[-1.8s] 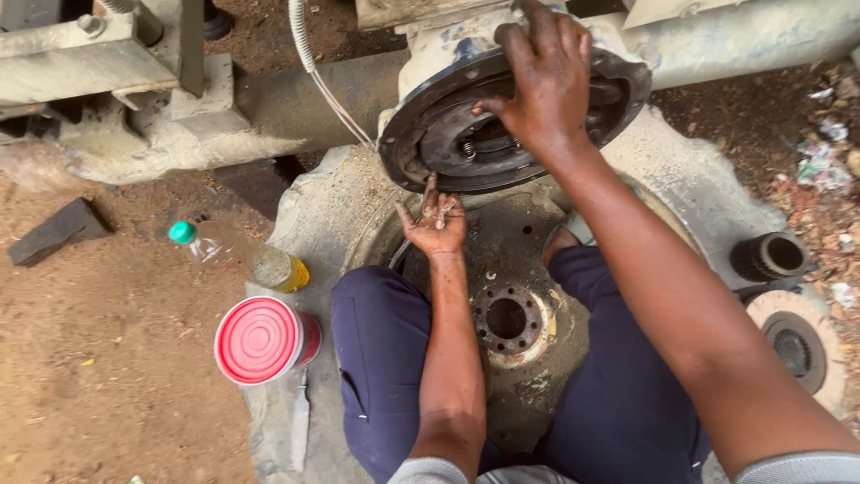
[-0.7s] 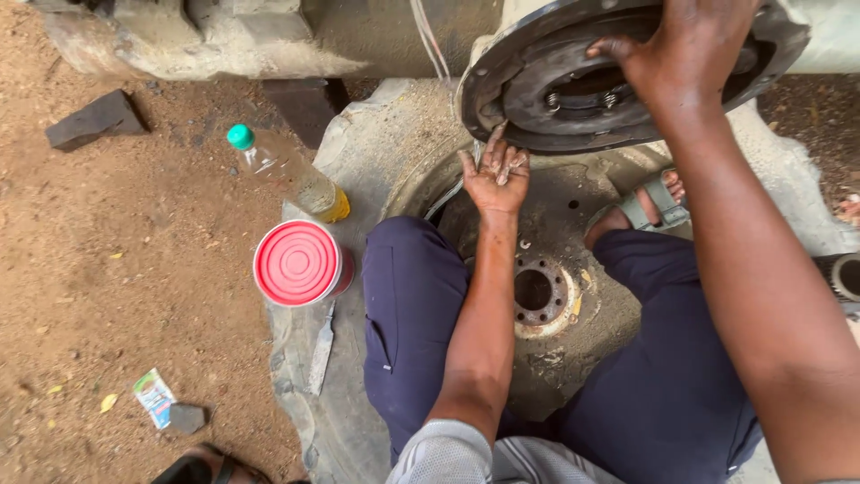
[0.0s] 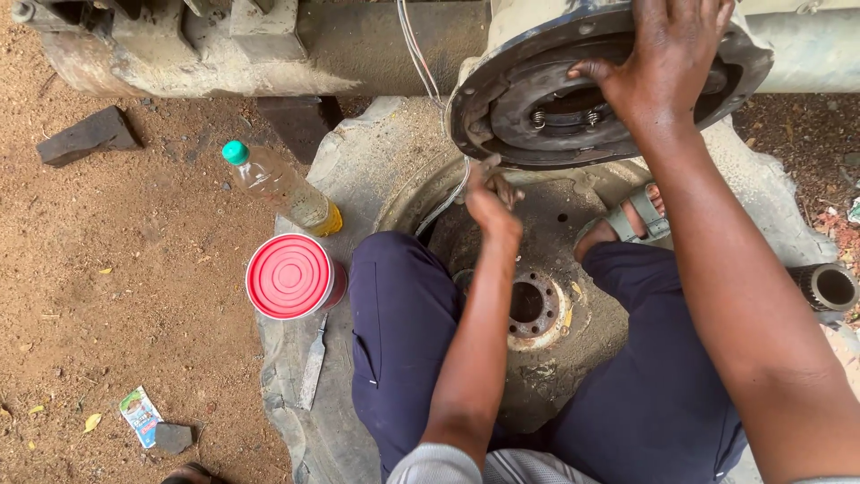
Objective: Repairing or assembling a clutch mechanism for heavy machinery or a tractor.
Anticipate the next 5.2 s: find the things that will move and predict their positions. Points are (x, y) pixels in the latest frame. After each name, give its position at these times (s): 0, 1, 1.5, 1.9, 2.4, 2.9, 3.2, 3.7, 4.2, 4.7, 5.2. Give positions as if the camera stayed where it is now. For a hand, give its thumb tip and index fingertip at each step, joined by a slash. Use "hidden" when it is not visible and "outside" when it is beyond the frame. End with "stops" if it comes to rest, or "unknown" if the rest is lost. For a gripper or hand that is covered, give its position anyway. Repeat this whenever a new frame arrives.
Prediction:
left hand: (477, 161)/(497, 152) (495, 129)/(488, 78) (484, 150)/(478, 129) (497, 95)/(448, 44) (494, 89)/(462, 58) (444, 105)/(447, 99) (456, 101)/(461, 99) (447, 97)/(457, 91) (443, 103)/(456, 96) (425, 117)/(425, 114) (417, 113)/(438, 125)
right hand: (581, 69)/outside (575, 61)/outside (573, 52)/outside (567, 66)/(620, 7) (570, 64)/(624, 15) (588, 64)/(637, 16) (592, 67)/(641, 14) (589, 68)/(636, 20) (579, 72)/outside (580, 71)/outside (567, 71)/outside

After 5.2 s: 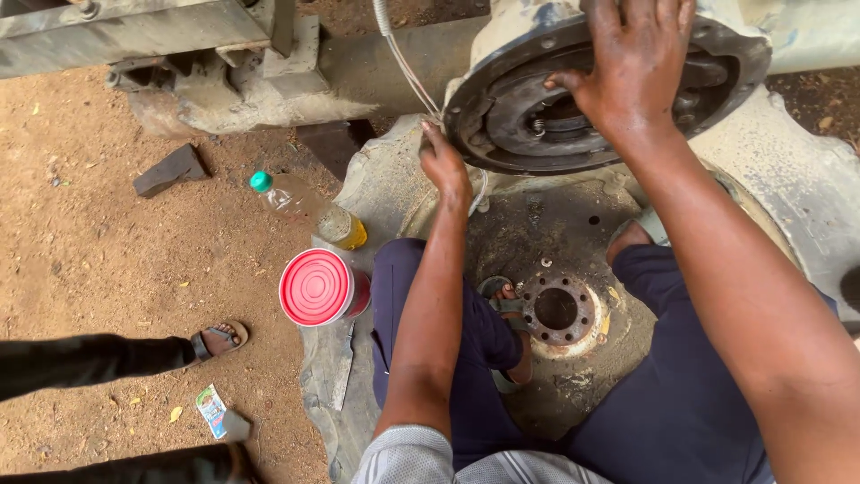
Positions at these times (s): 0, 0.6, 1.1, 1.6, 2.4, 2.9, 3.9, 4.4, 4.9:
left hand: (425, 124)/(448, 134) (426, 124)/(451, 131) (448, 114)/(459, 108) (439, 103)/(440, 102) (401, 102)/(419, 103) (364, 124)/(405, 113) (448, 121)/(447, 109) (445, 99)/(453, 84) (417, 132)/(419, 117)
right hand: (554, 75)/outside (559, 72)/(596, 6) (571, 76)/(604, 28) (662, 58)/(659, 57) (572, 198)/(579, 198) (573, 203)/(580, 213) unknown

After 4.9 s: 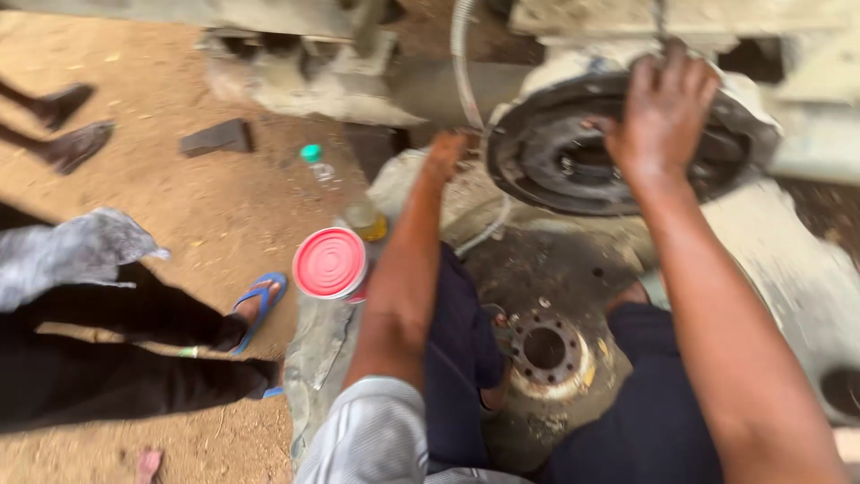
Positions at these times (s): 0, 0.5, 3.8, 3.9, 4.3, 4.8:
small dark bolts: (543, 241) (543, 241) (543, 241) (543, 241) (543, 241) (559, 253)
left hand: (466, 154)/(472, 141) (467, 148)/(469, 141) (481, 90)/(477, 102) (481, 92)/(472, 96) (560, 128)/(544, 57) (551, 130)/(525, 76)
right hand: (602, 122)/(649, 71) (583, 125)/(629, 68) (618, 102)/(624, 76) (597, 106)/(646, 67) (592, 107)/(643, 55) (619, 148)/(669, 127)

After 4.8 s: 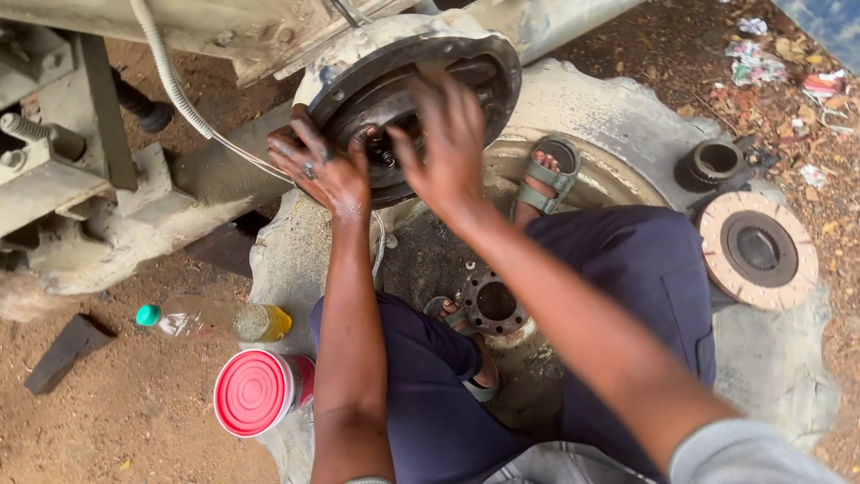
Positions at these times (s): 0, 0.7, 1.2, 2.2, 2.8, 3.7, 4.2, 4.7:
small dark bolts: (442, 222) (483, 223) (451, 254) (459, 249) (576, 198) hidden hidden hidden
left hand: (354, 141)/(289, 119) (357, 131)/(289, 117) (376, 122)/(301, 105) (370, 125)/(304, 111) (342, 119)/(287, 124) unknown
right hand: (397, 130)/(414, 89) (490, 193)/(486, 210) (454, 245)/(446, 244) (446, 245)/(446, 253) (548, 199)/(557, 206) (728, 288)/(777, 254) (732, 278)/(779, 242) (778, 278)/(782, 266)

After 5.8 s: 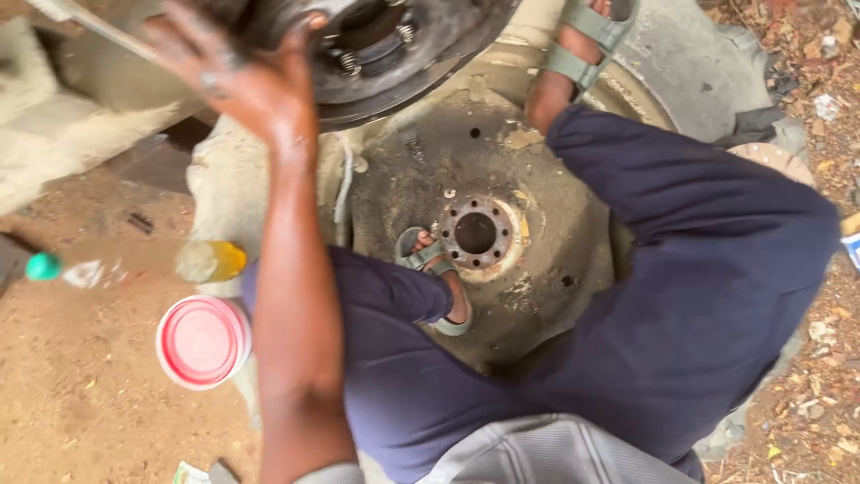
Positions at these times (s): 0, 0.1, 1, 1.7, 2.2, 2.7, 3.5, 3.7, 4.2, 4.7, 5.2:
splined metal sleeve: hidden hidden (404, 74) hidden hidden hidden hidden hidden hidden (398, 37) (396, 34)
left hand: (298, 31)/(161, 4) (300, 28)/(168, 0) (322, 28)/(197, 3) (320, 40)/(231, 28) (325, 44)/(245, 32) (321, 30)/(237, 18) (326, 26)/(224, 5) (333, 23)/outside (335, 18)/outside (333, 14)/outside (328, 11)/outside

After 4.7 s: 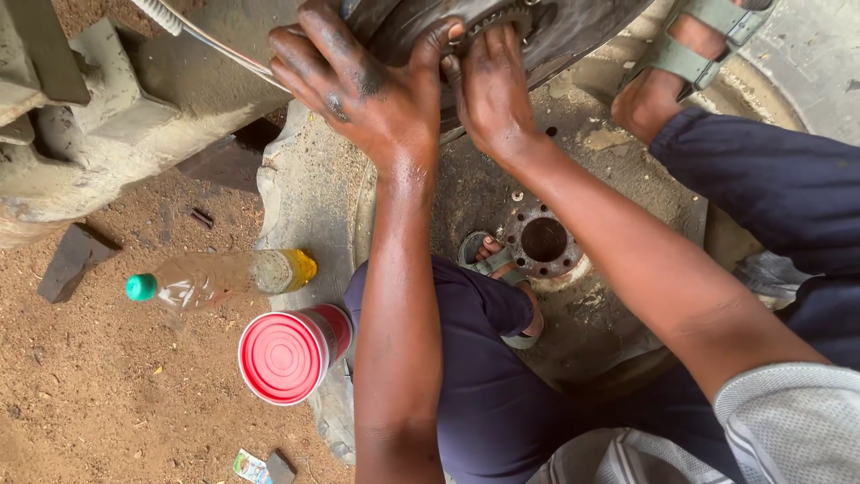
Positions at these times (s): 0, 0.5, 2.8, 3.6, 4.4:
splined metal sleeve: (492, 27) (497, 29) (468, 59) stops
left hand: (444, 19)/(309, 7) (439, 15)/(328, 6) (401, 53)/(273, 26) (394, 55)/(272, 38) (398, 56)/(286, 59)
right hand: (450, 62)/(465, 35) (446, 47)/(454, 38) outside outside outside

